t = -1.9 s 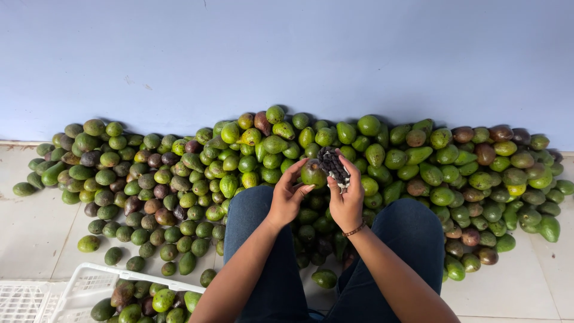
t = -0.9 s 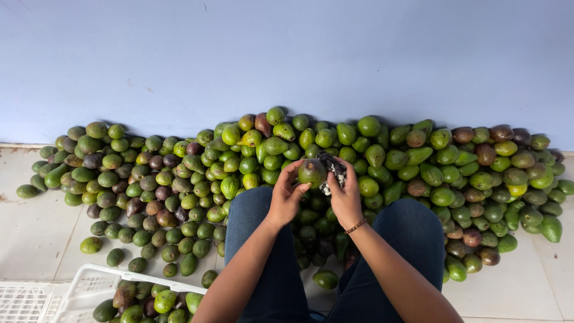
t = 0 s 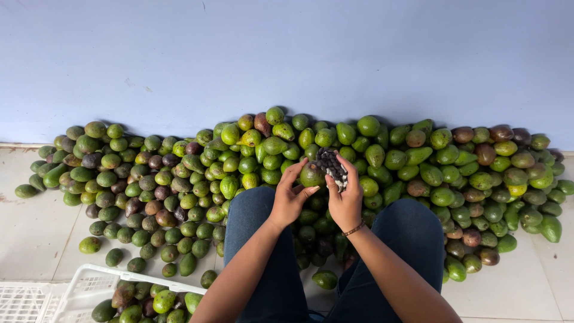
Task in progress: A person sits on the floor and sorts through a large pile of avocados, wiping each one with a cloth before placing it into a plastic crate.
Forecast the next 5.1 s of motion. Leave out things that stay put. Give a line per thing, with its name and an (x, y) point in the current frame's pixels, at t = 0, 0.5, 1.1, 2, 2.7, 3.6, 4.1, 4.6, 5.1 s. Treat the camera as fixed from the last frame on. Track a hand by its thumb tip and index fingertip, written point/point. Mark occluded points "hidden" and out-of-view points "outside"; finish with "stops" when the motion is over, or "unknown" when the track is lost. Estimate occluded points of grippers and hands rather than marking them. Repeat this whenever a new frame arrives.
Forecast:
right hand: (328, 173)/(337, 154) (329, 172)/(330, 162) (321, 177)/(331, 157) (327, 172)/(336, 157) (328, 174)/(336, 155) (327, 173)/(335, 158) (321, 178)/(329, 159) (320, 177)/(328, 161) (326, 173)/(333, 160)

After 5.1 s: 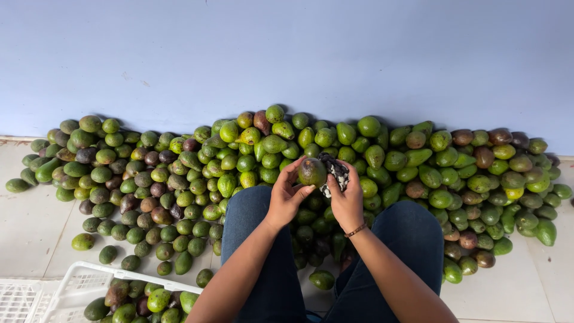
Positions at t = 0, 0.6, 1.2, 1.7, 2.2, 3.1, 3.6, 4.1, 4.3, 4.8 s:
black and white cloth: (335, 172) (334, 168) (322, 172) (333, 171) (335, 169) (334, 173) (319, 177) (335, 174) (336, 167) (335, 173)
right hand: (328, 173)/(336, 160) (327, 175)/(337, 158) (321, 179)/(324, 162) (325, 177)/(334, 161) (329, 174)/(339, 158) (328, 174)/(334, 163) (318, 184)/(320, 168) (332, 175)/(335, 166) (331, 177)/(341, 159) (330, 175)/(335, 165)

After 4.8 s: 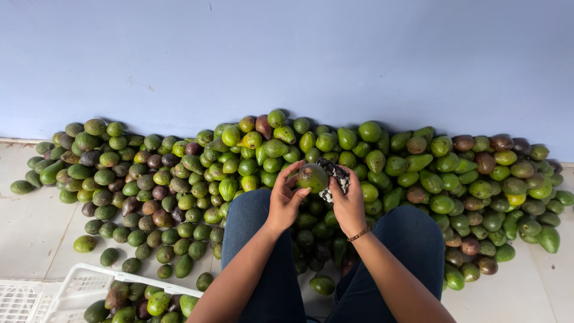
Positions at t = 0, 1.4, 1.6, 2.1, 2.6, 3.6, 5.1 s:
green-brown avocado: (313, 178) (313, 184) (312, 182) (310, 185) (316, 181) (312, 178) (301, 185)
black and white cloth: (335, 177) (331, 174) (331, 170) (324, 176) (338, 174) (333, 181) (315, 181)
right hand: (331, 178)/(336, 168) (327, 179)/(334, 160) (328, 178)/(335, 159) (323, 183)/(326, 165) (334, 177)/(340, 165) (331, 179)/(331, 172) (318, 188)/(317, 179)

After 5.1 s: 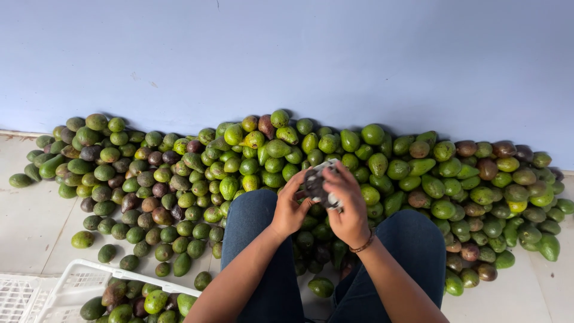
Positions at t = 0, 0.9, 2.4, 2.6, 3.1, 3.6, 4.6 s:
green-brown avocado: (306, 187) (314, 185) (319, 182) (315, 182) (316, 181) (315, 183) (306, 186)
black and white cloth: (321, 183) (331, 180) (341, 181) (339, 179) (340, 174) (338, 177) (318, 180)
right hand: (323, 190)/(323, 181) (327, 189)/(335, 174) (339, 181)/(342, 170) (337, 183)/(343, 172) (335, 183)/(344, 167) (334, 183)/(341, 171) (322, 192)/(312, 184)

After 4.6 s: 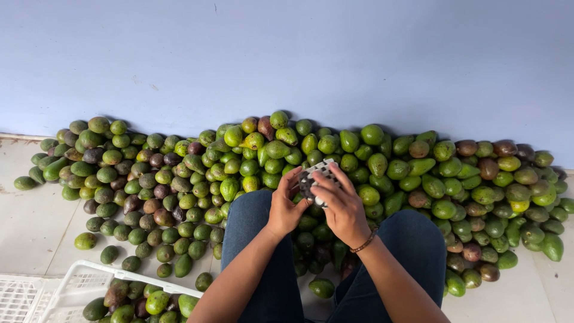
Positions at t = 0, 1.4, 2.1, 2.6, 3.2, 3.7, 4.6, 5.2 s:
green-brown avocado: (305, 187) (315, 183) (307, 187) (316, 182) (308, 185) (312, 183) (307, 187) (312, 185)
black and white cloth: (317, 180) (338, 173) (321, 180) (336, 182) (326, 179) (335, 181) (331, 179) (336, 178)
right hand: (320, 193)/(311, 184) (335, 182)/(341, 167) (320, 188)/(322, 174) (334, 179)/(334, 173) (323, 188)/(330, 172) (333, 183)/(336, 174) (326, 187)/(334, 172) (330, 185)/(338, 170)

